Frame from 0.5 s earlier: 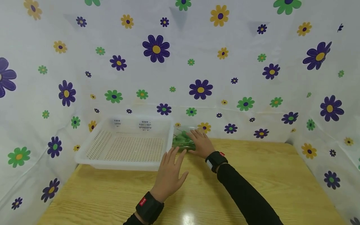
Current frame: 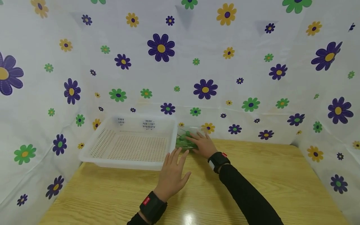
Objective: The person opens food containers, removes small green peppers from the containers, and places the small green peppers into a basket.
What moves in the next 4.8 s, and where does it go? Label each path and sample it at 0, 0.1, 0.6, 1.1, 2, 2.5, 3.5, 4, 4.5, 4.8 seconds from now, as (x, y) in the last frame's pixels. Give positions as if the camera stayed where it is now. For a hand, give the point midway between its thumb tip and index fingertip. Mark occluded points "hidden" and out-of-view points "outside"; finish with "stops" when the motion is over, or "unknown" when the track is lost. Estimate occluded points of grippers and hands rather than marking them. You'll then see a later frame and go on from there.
clear plastic clamshell container: (190, 139) (190, 140) (209, 151) (223, 165) (227, 171) stops
left hand: (183, 158) (184, 159) (192, 160) (198, 163) (199, 179) (198, 179) (197, 178) (196, 179) (195, 177) (194, 175)
right hand: (184, 142) (186, 143) (203, 154) (217, 170) (201, 180) (201, 180) (197, 177) (197, 176) (198, 177) (199, 179)

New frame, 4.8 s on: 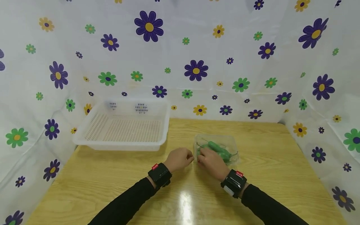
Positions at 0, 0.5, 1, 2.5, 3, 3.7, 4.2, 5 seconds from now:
small slender green pepper: (217, 148) (217, 147) (217, 147) (215, 148) (215, 148) (215, 148) (212, 146) (210, 143)
right hand: (192, 159) (192, 159) (193, 158) (193, 160) (192, 160) (193, 159) (193, 159) (202, 152)

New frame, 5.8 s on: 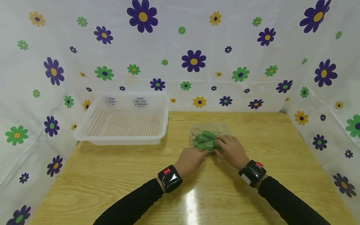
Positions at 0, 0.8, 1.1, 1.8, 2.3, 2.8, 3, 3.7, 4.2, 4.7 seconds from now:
right hand: (207, 143) (222, 147) (223, 146) (223, 146) (223, 145) (223, 146) (221, 147) (218, 146) (218, 141) (220, 129)

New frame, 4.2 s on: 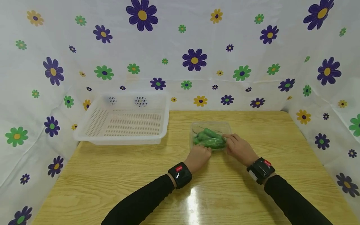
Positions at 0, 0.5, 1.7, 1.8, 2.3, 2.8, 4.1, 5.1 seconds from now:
left hand: (200, 149) (198, 150) (191, 150) (190, 150) (206, 141) (217, 146) (211, 147) (210, 147)
right hand: (219, 141) (221, 129) (216, 151) stops

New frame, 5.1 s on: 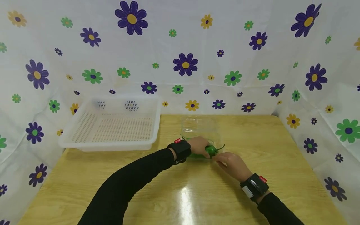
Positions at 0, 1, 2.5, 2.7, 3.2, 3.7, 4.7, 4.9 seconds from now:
large thick green pepper: (205, 152) (177, 103) hidden (147, 128) (148, 131) (147, 131) (143, 129) (143, 129)
left hand: (202, 152) (178, 100) unknown

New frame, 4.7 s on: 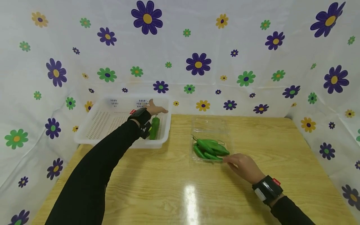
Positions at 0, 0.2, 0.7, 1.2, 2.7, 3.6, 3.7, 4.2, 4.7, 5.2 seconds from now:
small slender green pepper: (209, 141) (209, 141) (209, 141) (209, 141) (214, 141) (208, 142) (206, 141) (184, 127) (155, 118) (145, 126)
left hand: (156, 104) (165, 103) (200, 131) (200, 143) (204, 146) (200, 140) (199, 138) (179, 127) (152, 119) (141, 125)

